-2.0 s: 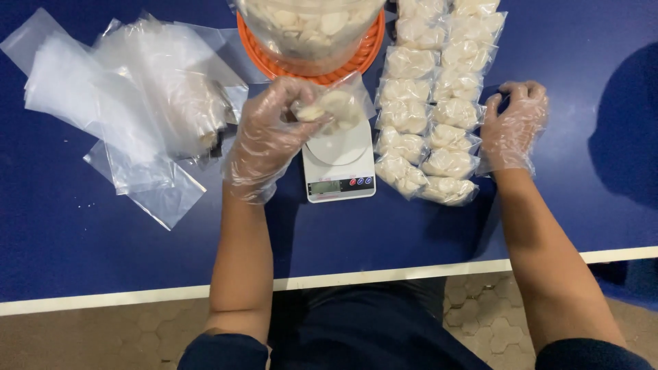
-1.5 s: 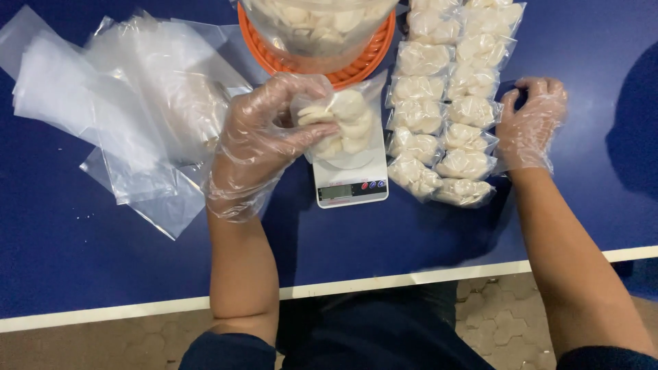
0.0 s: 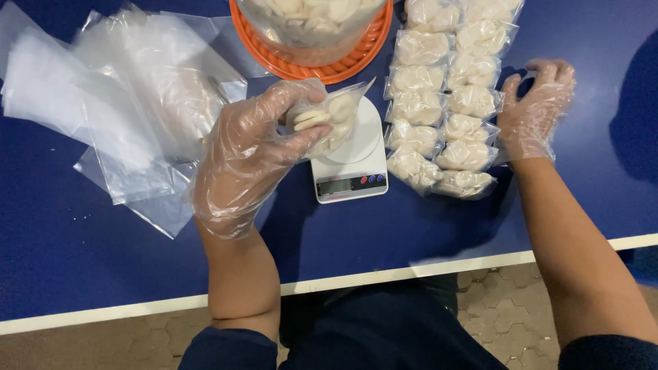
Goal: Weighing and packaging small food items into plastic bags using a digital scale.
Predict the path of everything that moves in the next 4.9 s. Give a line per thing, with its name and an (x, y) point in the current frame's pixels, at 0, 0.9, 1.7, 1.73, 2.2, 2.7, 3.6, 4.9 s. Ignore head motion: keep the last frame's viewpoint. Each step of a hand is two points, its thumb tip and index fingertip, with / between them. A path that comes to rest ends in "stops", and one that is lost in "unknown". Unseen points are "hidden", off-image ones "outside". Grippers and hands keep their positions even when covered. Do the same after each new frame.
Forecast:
small clear bag of round white slices: (332, 116) (357, 122) (365, 109) (365, 109) (364, 109) (365, 109) (350, 126) (349, 125)
left hand: (329, 128)/(321, 103) (358, 123)/(354, 103) (364, 105)/(360, 102) (363, 105)/(360, 102) (362, 105)/(357, 104) (364, 107)/(359, 103) (351, 121)/(350, 109) (334, 124)/(334, 117)

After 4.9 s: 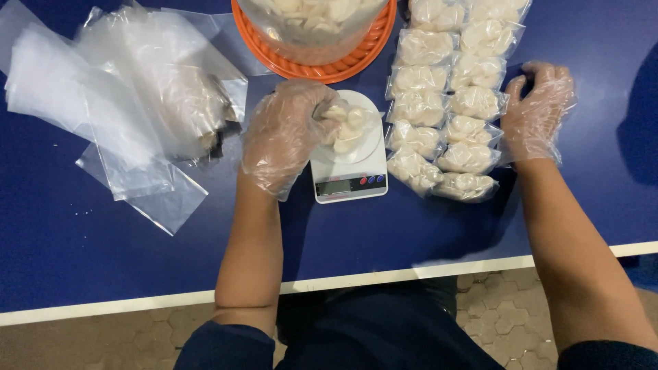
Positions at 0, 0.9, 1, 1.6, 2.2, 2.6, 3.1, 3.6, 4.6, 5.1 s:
small clear bag of round white slices: (347, 126) (354, 136) (354, 136) (354, 136) (363, 150) (334, 184) (353, 268) (364, 214) (341, 128) (344, 134)
left hand: (332, 125)/(333, 118) (314, 121)/(275, 63) (305, 122)/(263, 71) (298, 105)/(279, 66) (358, 161)/(339, 145) (329, 192)/(310, 176) (360, 266)/(345, 244) (249, 202)/(249, 199) (269, 131)/(258, 152) (268, 122)/(259, 144)
right hand: (524, 79)/(525, 69) (525, 79)/(524, 70) (524, 78)/(525, 69) (525, 76)/(526, 67) (523, 79)/(524, 68) (536, 74)/(532, 69) (391, 258)/(399, 197) (365, 220)/(351, 182) (352, 123)/(341, 100) (353, 129)/(343, 112)

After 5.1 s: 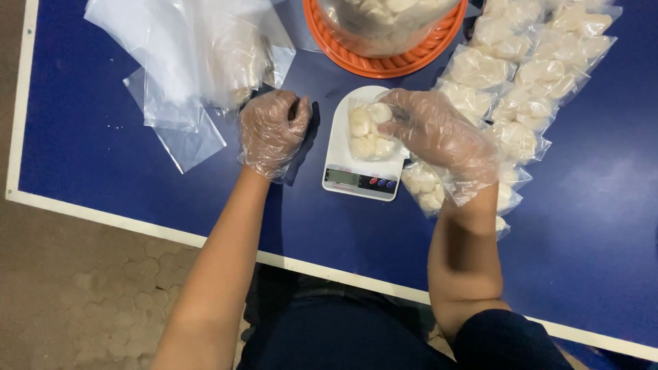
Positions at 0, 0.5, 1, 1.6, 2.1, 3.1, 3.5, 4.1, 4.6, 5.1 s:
right hand: (382, 128)/(377, 108) (375, 127)/(372, 108) (386, 114)/(383, 80) (385, 140)/(382, 93) (381, 146)/(378, 104) (382, 138)/(372, 98) (380, 134)/(372, 88) (379, 137)/(373, 94) (376, 135)/(372, 88) (369, 151)/(368, 106)

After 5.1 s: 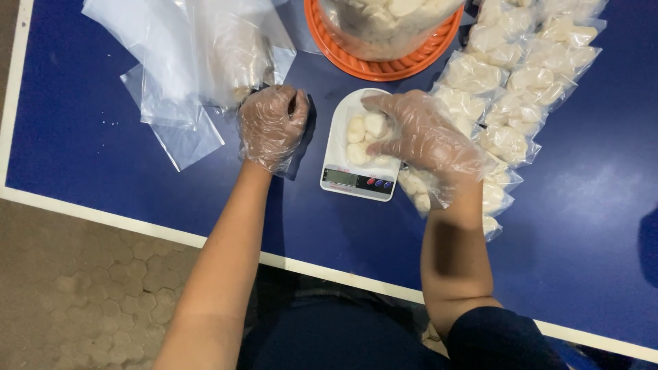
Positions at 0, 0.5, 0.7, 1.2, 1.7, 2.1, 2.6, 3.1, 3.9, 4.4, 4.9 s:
small clear bag of round white slices: (368, 138) (375, 144) (372, 137) (365, 131) (365, 130) (365, 130) (366, 133) (379, 122) (367, 133) (367, 133) (350, 138)
right hand: (368, 150)/(367, 106) (379, 157)/(378, 100) (383, 135)/(374, 94) (374, 124)/(371, 94) (380, 116)/(387, 64) (372, 134)/(376, 82) (371, 146)/(359, 99) (383, 139)/(386, 84) (377, 129)/(379, 77) (374, 137)/(376, 85) (346, 149)/(333, 97)

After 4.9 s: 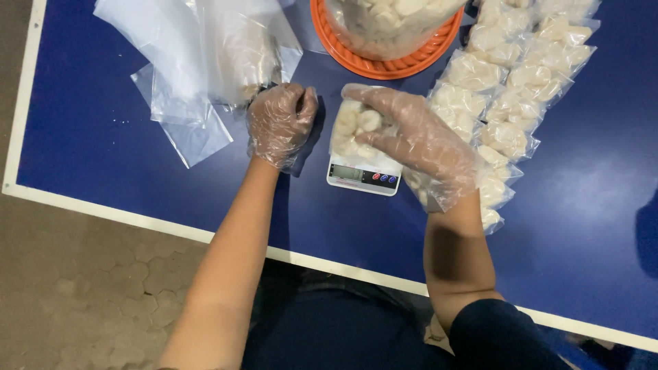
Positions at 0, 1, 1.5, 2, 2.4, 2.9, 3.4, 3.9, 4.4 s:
small clear bag of round white slices: (359, 132) (295, 138) (318, 101) (311, 67) (310, 66) (319, 59) (317, 55) (343, 76) (345, 84)
white digital kitchen scale: (366, 146) (366, 146) (366, 146) (366, 146) (366, 146) (366, 146) (366, 146) (366, 146) (353, 124)
left hand: (311, 91)/(296, 111) (280, 128)/(287, 126) (301, 90)/(304, 92) (301, 52)/(296, 56) (290, 45)/(295, 60) (299, 36)/(304, 44) (294, 30)/(307, 41) (333, 63)/(335, 58) (346, 53)/(356, 57)
right hand: (355, 142)/(342, 93) (357, 205)/(385, 172) (355, 197)/(392, 162) (373, 189)/(378, 161) (353, 200)/(348, 184) (344, 187)/(351, 159) (350, 181)/(353, 157) (351, 180)/(351, 158) (343, 184)/(351, 189)

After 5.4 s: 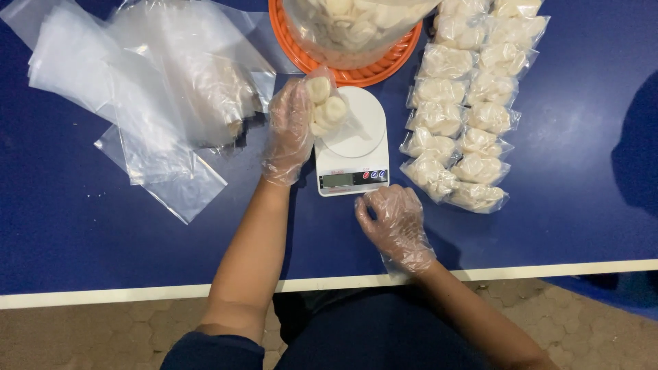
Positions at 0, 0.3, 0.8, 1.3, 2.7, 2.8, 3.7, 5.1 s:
small clear bag of round white slices: (324, 105) (331, 107) (340, 123) (345, 125) (355, 128) (355, 128) (358, 127) (436, 206)
left hand: (293, 85)/(314, 96) (311, 85)/(326, 92) (317, 108)/(308, 101) (288, 128)/(317, 109) (231, 84)/(276, 94) (233, 84)/(276, 93) (358, 128)/(347, 88) (431, 239)/(413, 193)
right hand: (360, 199)/(368, 208) (360, 200)/(369, 207) (375, 206)/(383, 205) (341, 143)/(348, 116) (571, 119)/(556, 145) (559, 123)/(549, 150) (543, 161)/(539, 193) (424, 225)/(436, 185)

